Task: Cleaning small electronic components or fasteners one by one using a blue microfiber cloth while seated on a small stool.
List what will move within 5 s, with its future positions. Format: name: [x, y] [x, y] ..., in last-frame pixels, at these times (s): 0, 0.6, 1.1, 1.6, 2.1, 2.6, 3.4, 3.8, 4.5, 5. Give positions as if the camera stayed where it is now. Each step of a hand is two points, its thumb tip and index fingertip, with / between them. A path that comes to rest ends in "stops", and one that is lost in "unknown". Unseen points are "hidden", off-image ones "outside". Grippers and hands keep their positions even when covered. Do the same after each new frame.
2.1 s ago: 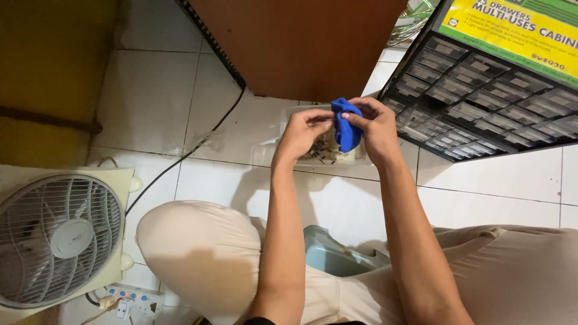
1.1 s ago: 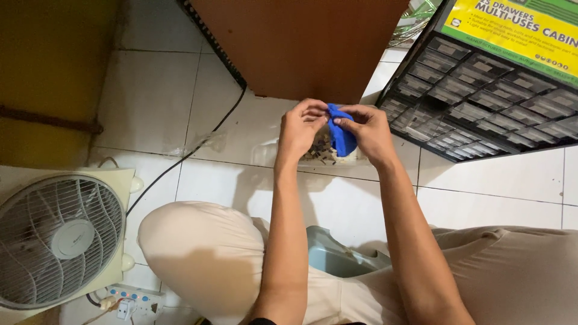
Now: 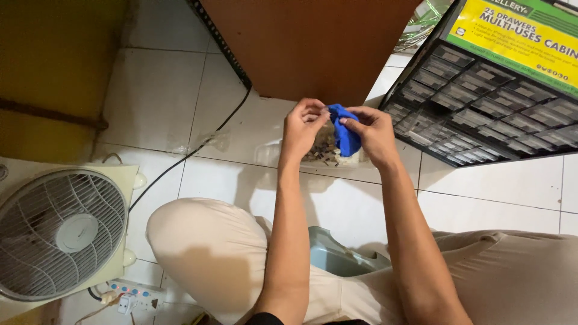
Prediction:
blue microfiber cloth: [346, 132] [340, 136] [346, 128] [362, 110] [366, 108] [364, 118] [365, 118] [369, 115] [315, 140] [342, 116]
small cream and blue connector: [324, 110] [329, 107] [337, 108] [338, 99] [347, 100] [351, 104] [343, 97] hidden hidden hidden
left hand: [327, 114]/[324, 105] [330, 112]/[323, 97] [340, 112]/[329, 98] [334, 99]/[320, 85] [350, 102]/[344, 92] [351, 111]/[347, 106] [349, 106]/[344, 89] [358, 118]/[360, 111] [415, 123]/[416, 121] [327, 145]/[328, 136]
right hand: [341, 122]/[343, 109] [332, 122]/[336, 111] [340, 117]/[344, 107] [360, 101]/[366, 89] [356, 106]/[364, 96] [361, 106]/[366, 97] [358, 111]/[363, 103] [357, 113]/[362, 104] [306, 140]/[309, 134] [353, 106]/[357, 100]

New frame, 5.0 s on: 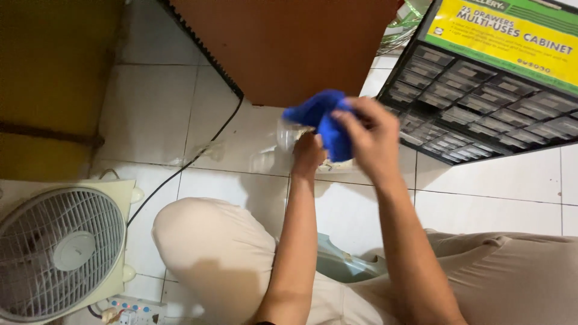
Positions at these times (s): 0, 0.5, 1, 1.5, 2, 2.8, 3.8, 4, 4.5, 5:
blue microfiber cloth: [327, 120] [349, 110] [361, 113] [331, 129] [339, 126] [337, 128] [332, 126] [330, 122] [334, 116] [336, 117]
small cream and blue connector: hidden hidden [317, 127] [321, 112] stops
left hand: [320, 149]/[321, 141] [318, 148]/[324, 154] [313, 120]/[314, 116] [318, 113]/[318, 104] [329, 116]/[326, 103] [321, 112]/[318, 98] [320, 114]/[318, 105] [318, 111]/[316, 102] stops
right hand: [337, 110]/[340, 104] [351, 98]/[353, 94] [359, 96]/[362, 92] [326, 116]/[330, 107] [329, 113]/[335, 104] [327, 114]/[330, 107] [324, 120]/[329, 110] [325, 120]/[329, 110] [332, 110]/[336, 107] [332, 110]/[335, 105]

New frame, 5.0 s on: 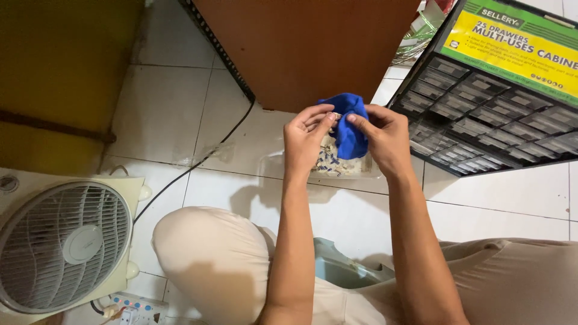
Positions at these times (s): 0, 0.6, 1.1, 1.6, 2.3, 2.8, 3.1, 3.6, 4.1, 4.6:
blue microfiber cloth: [350, 125] [349, 121] [354, 113] [346, 127] [348, 132] [348, 132] [346, 131] [344, 131] [340, 141] [349, 145]
left hand: [334, 116]/[332, 105] [339, 122]/[340, 105] [326, 117]/[323, 100] [339, 116]/[337, 109] [336, 117]/[338, 110] [335, 117]/[333, 107] [334, 117]/[332, 110] [324, 109]/[322, 102] [412, 133]/[414, 129] [409, 131]/[414, 122]
right hand: [346, 117]/[350, 113] [345, 119]/[347, 115] [360, 107]/[362, 112] [342, 117]/[345, 115] [342, 120]/[345, 117] [340, 120]/[344, 116] [337, 120]/[343, 115] [344, 118]/[346, 116] [355, 125]/[357, 118] [361, 126]/[362, 128]

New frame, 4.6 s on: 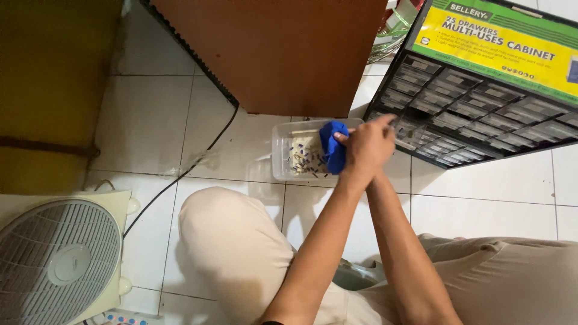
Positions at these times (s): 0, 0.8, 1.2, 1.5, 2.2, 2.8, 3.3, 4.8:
blue microfiber cloth: [333, 146] [334, 140] [333, 139] [334, 137] [323, 143] [323, 147] [323, 147] [330, 133]
small cream and blue connector: hidden hidden [300, 142] [297, 129] [304, 133] [311, 136] [309, 136] [319, 125]
left hand: [391, 129]/[396, 119] [304, 159]/[307, 153] [300, 147]/[301, 140] [301, 138]/[299, 125] [312, 142]/[315, 133] [312, 139]/[314, 131] [313, 138]/[314, 128] [317, 124]/[318, 120]
right hand: [343, 127]/[344, 129] [329, 125]/[332, 124] [329, 125]/[332, 124] [331, 123]/[333, 122] [316, 136]/[317, 128] [311, 138]/[313, 133] [307, 138]/[312, 130] [320, 125]/[325, 118]

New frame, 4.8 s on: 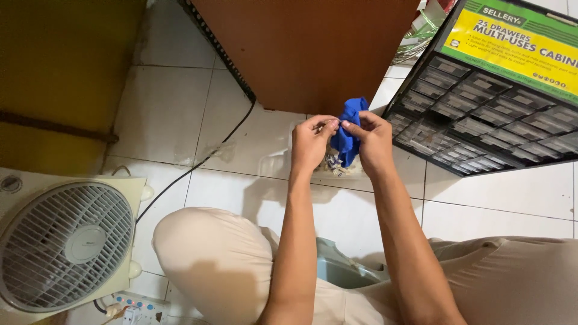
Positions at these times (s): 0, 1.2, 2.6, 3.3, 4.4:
right hand: [339, 123]/[345, 117] [341, 123]/[345, 115] [338, 132]/[341, 123] [338, 130]/[341, 123] [351, 122]/[353, 114]

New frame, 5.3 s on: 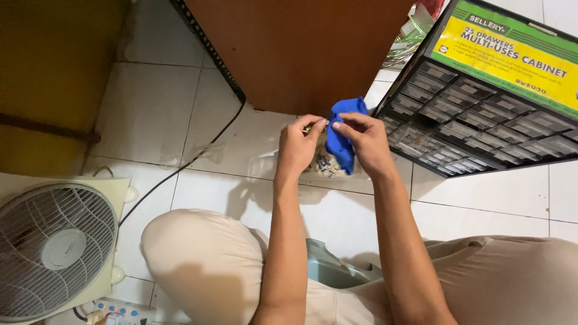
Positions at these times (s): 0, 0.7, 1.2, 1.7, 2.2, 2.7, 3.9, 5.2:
right hand: [333, 126]/[337, 117] [340, 122]/[341, 115] [342, 124]/[342, 118] [336, 133]/[334, 126] [347, 120]/[346, 113] [335, 125]/[338, 117] [333, 125]/[335, 116] [340, 123]/[342, 114]

